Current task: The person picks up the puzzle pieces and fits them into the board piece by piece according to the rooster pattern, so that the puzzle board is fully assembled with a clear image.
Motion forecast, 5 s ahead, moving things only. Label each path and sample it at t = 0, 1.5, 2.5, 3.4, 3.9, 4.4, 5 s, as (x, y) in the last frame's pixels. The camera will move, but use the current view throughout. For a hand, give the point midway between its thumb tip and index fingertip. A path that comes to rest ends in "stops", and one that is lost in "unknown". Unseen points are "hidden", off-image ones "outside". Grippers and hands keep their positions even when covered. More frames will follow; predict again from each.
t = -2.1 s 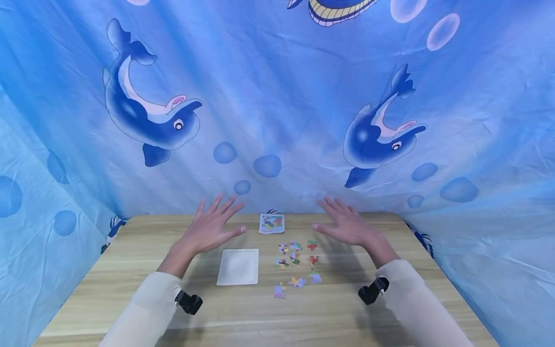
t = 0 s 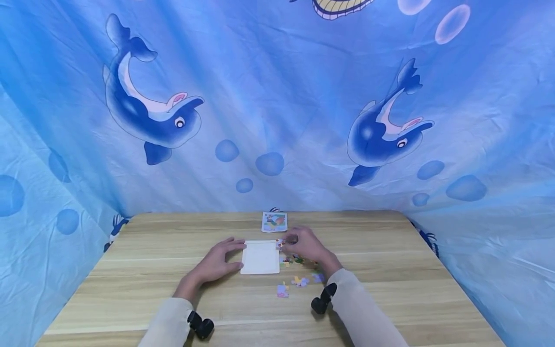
white and multicolored corner puzzle piece: (280, 244) (250, 246) stops
blue, yellow and brown edge puzzle piece: (285, 260) hidden (285, 260) (286, 260) (283, 254) (262, 250) (251, 257)
right hand: (276, 247) (247, 249) (285, 264) (283, 267) (280, 258) (260, 255) (247, 258)

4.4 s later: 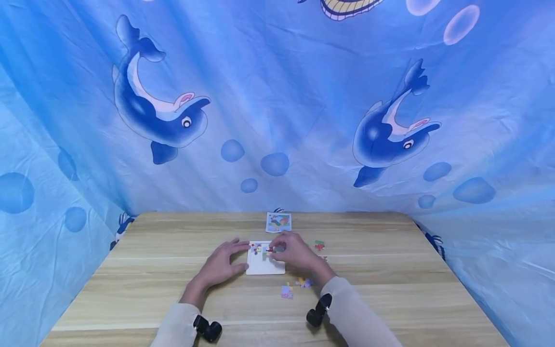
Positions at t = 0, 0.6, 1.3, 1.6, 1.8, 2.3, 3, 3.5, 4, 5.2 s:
blue, yellow and brown edge puzzle piece: (266, 251) (256, 257) stops
purple corner puzzle piece: (286, 292) (286, 292) (286, 292) (286, 292) (286, 292) (286, 292) (286, 292) (286, 292) (287, 290) (255, 267)
right hand: (264, 255) (251, 259) (251, 259) (252, 259) (255, 257) (283, 273) (286, 296) (285, 297) (286, 295) (253, 269)

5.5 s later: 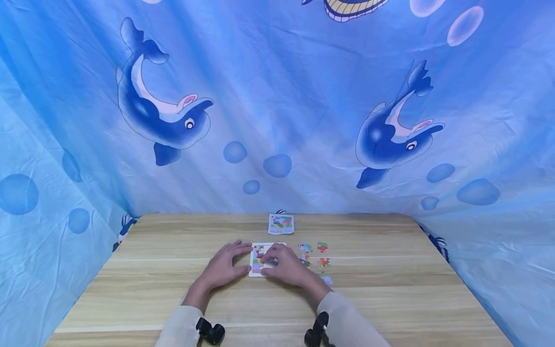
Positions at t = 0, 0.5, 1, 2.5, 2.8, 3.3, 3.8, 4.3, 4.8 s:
light blue edge puzzle piece: (305, 248) (305, 248) hidden (306, 247) (305, 247) (305, 247) (295, 244) (275, 247) (269, 248)
right hand: (254, 270) (252, 270) (281, 253) (304, 251) (304, 251) (305, 251) (293, 247) (274, 249) (268, 251)

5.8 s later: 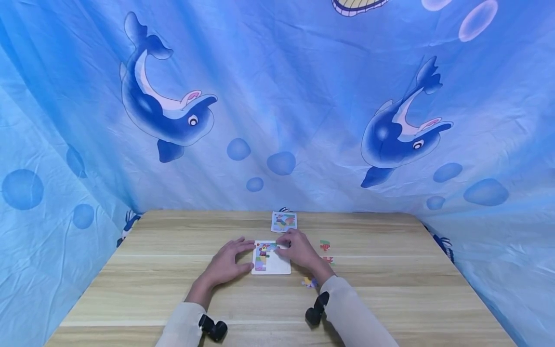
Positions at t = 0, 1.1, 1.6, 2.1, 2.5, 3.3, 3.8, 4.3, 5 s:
green multicolored center puzzle piece: (308, 258) (308, 258) (308, 258) (308, 258) (309, 258) (308, 259) (308, 259) (302, 256) (281, 254)
right hand: (270, 249) (265, 248) (265, 248) (289, 249) (310, 258) (306, 263) (306, 264) (301, 260) (279, 255)

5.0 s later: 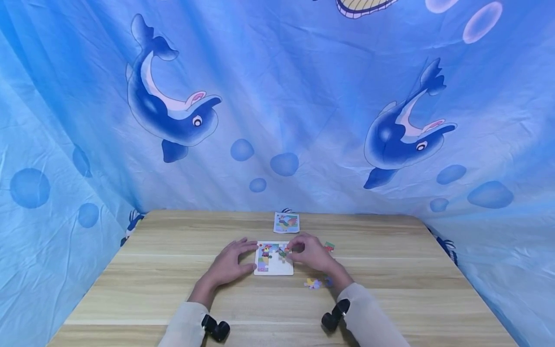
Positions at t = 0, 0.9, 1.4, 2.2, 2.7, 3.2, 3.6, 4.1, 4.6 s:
right hand: (282, 256) (270, 260) (270, 259) (268, 259) (281, 257) (309, 278) (313, 286) stops

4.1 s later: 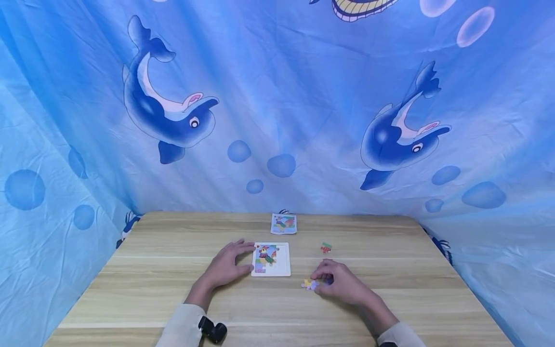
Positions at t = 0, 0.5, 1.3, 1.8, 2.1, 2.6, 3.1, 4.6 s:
yellow and purple edge puzzle piece: (310, 284) (311, 282) (291, 267) (272, 267) stops
right hand: (309, 290) (310, 287) (289, 270) (271, 269) (268, 270) (268, 270) (266, 268) (279, 257)

